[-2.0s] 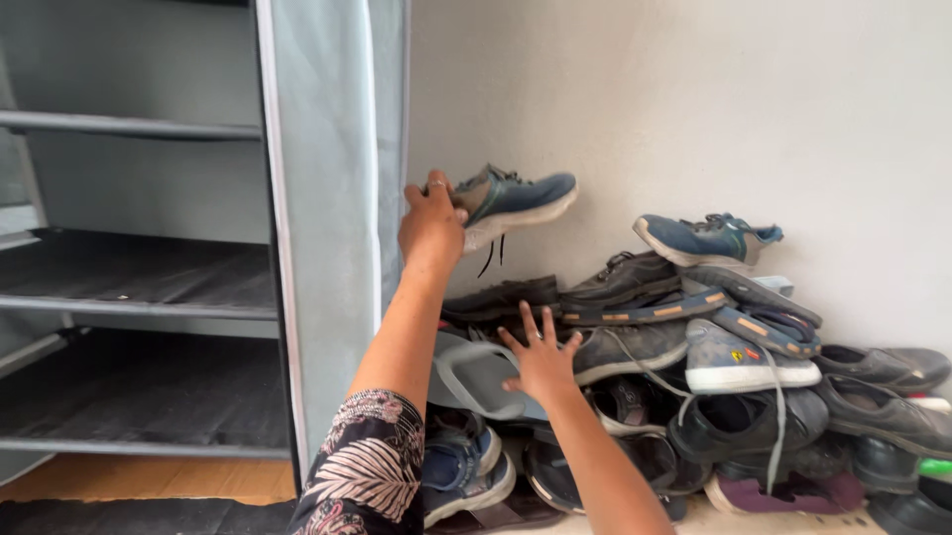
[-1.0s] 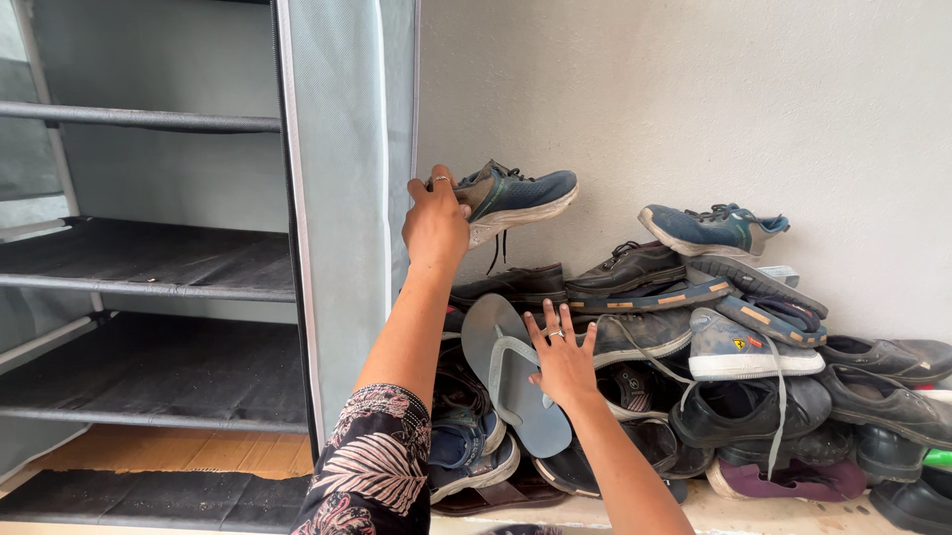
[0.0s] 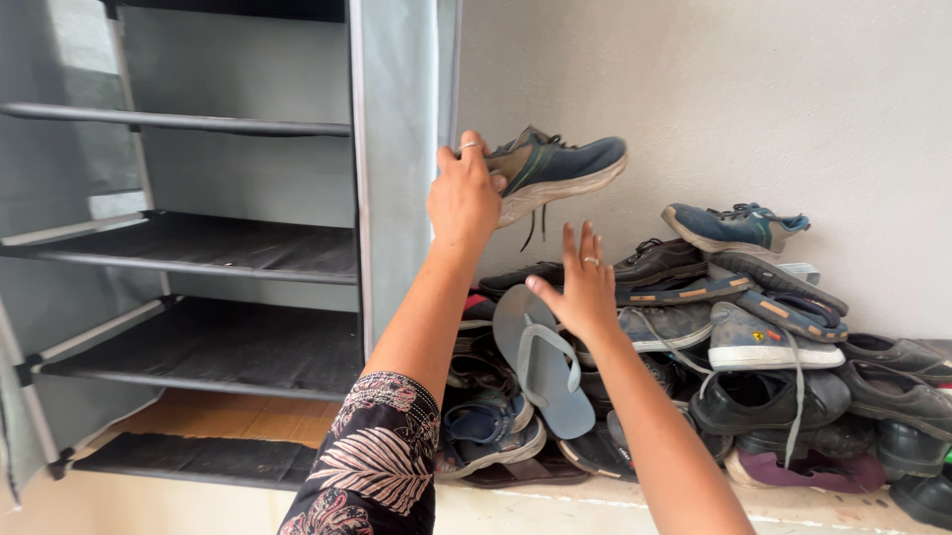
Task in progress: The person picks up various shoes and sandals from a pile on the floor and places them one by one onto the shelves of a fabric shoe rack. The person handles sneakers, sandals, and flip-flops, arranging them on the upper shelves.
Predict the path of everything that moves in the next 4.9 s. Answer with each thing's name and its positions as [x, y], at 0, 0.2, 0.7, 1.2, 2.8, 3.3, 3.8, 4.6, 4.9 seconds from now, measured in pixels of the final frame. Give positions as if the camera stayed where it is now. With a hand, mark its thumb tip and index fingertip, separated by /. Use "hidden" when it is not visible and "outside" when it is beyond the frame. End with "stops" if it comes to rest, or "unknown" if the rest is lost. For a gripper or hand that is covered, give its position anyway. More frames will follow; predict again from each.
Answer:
blue sneaker with white sole: [550, 171] [559, 155] [475, 58] [198, 11] hidden outside outside outside outside
left hand: [497, 176]/[479, 153] [494, 161]/[472, 132] [368, 74]/[322, 27] [54, 9]/outside unknown
right hand: [528, 282]/[570, 225] [517, 258]/[577, 199] [421, 189]/[523, 110] [195, 166]/[267, 34] [97, 6]/outside outside outside [238, 31]/outside [236, 25]/outside

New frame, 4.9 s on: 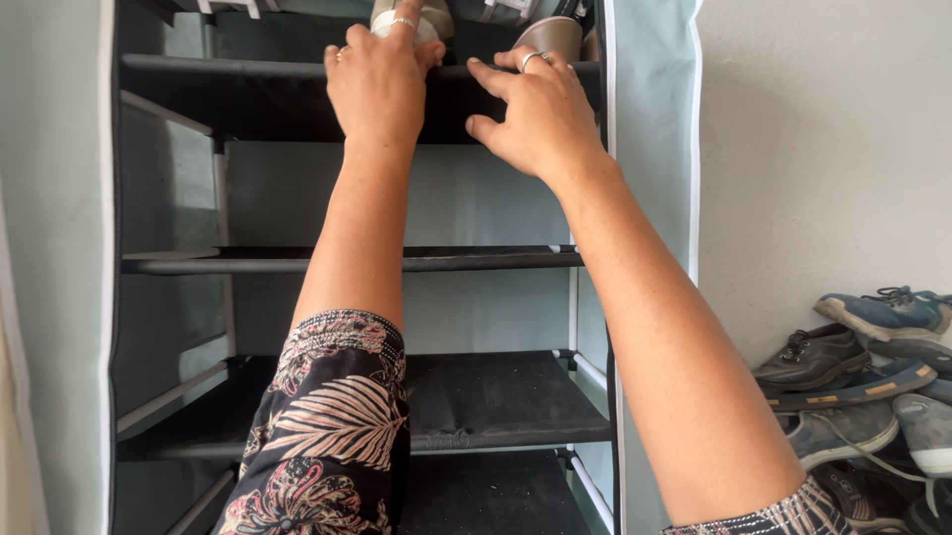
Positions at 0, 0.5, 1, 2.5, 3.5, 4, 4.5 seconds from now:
blue sneaker with white sole: [418, 21] [423, 21] [425, 32] [422, 41] stops
left hand: [438, 42]/outside [403, 52]/[397, 24] [401, 87]/[416, 42] [424, 127]/[423, 38] [425, 144]/[412, 57] unknown
right hand: [475, 128]/[473, 65] [481, 110]/[480, 68] [484, 115]/[485, 79] [493, 129]/[489, 76] [564, 173]/[533, 65] [830, 184]/[839, 103] [947, 265]/[946, 209]

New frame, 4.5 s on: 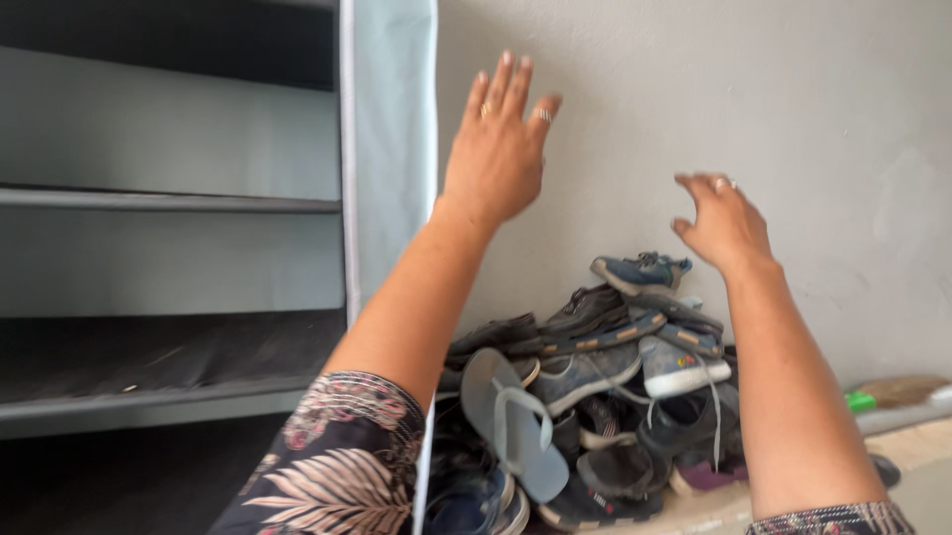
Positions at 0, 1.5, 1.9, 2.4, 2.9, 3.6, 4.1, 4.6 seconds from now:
blue sneaker with white sole: [641, 275] [632, 275] [633, 271] [634, 222] [614, 125] outside outside outside
left hand: [516, 141]/[549, 97] [601, 307]/[593, 256] [600, 304]/[592, 257] [598, 268]/[596, 215] [580, 197]/[587, 112] [480, 132]/outside [272, 56]/outside outside
right hand: [677, 226]/[680, 178] [647, 291]/[657, 256] [648, 285]/[662, 260] [644, 246]/[671, 226] [622, 162]/[674, 139] outside unknown

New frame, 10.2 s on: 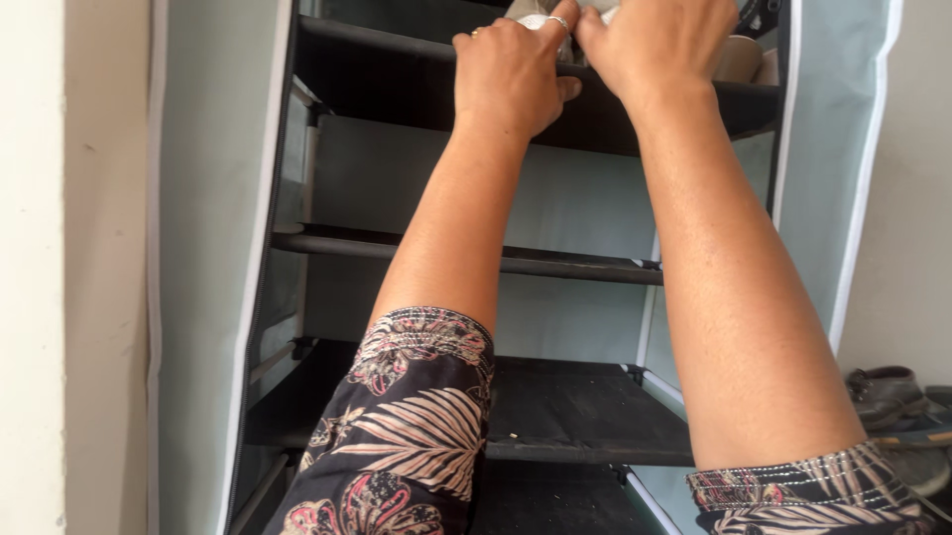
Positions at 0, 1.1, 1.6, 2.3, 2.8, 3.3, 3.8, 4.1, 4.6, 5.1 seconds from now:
blue sneaker with white sole: [598, 18] [604, 36] [607, 36] [618, 9] [618, 9] [618, 9] hidden hidden hidden hidden
left hand: [571, 85]/[563, 12] [535, 89]/[509, 16] [532, 103]/outside [513, 118]/outside [537, 129]/outside [587, 201]/[596, 39] [710, 293]/[748, 94] [815, 344]/[871, 127] outside outside
right hand: [590, 11]/[634, 8] [582, 53]/[632, 2] [599, 94]/outside [632, 160]/[693, 13] [699, 168]/[743, 36] [806, 222]/[842, 92] outside outside outside outside

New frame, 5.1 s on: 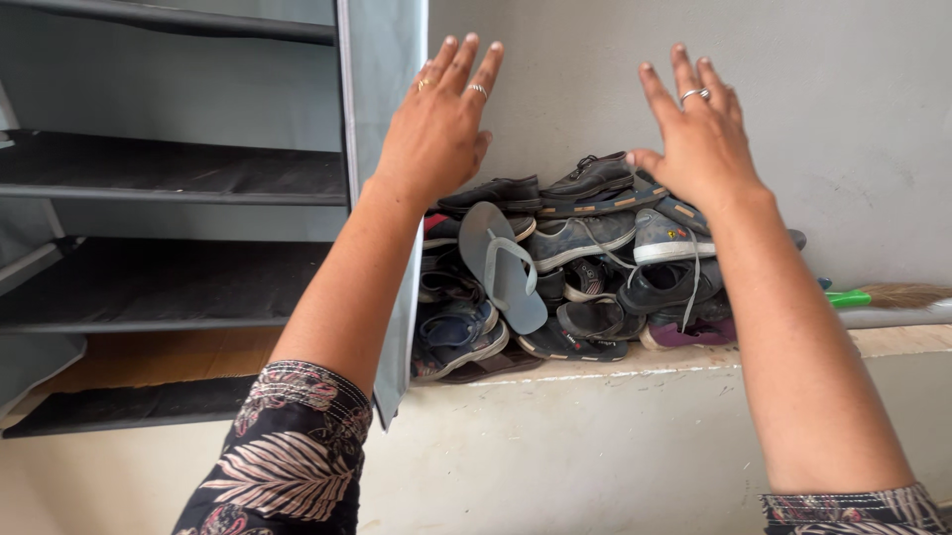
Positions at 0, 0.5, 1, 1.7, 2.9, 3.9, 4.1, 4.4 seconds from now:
black leather lace-up shoe: [491, 195] [491, 195] [491, 195] [491, 195] [530, 177] [550, 133] [555, 118] [563, 98]
left hand: [478, 133]/[494, 44] [517, 169]/[523, 110] [494, 195]/[486, 154] [475, 222]/[467, 201] [494, 194]/[489, 169] [527, 167]/[521, 114] [534, 160]/[529, 98] [541, 145]/[537, 72]
right hand: [623, 157]/[643, 66] [619, 193]/[624, 129] [584, 214]/[580, 167] [548, 216]/[541, 180] [545, 190]/[559, 176] [563, 165]/[588, 157] [571, 156]/[597, 148] [579, 142]/[612, 131]

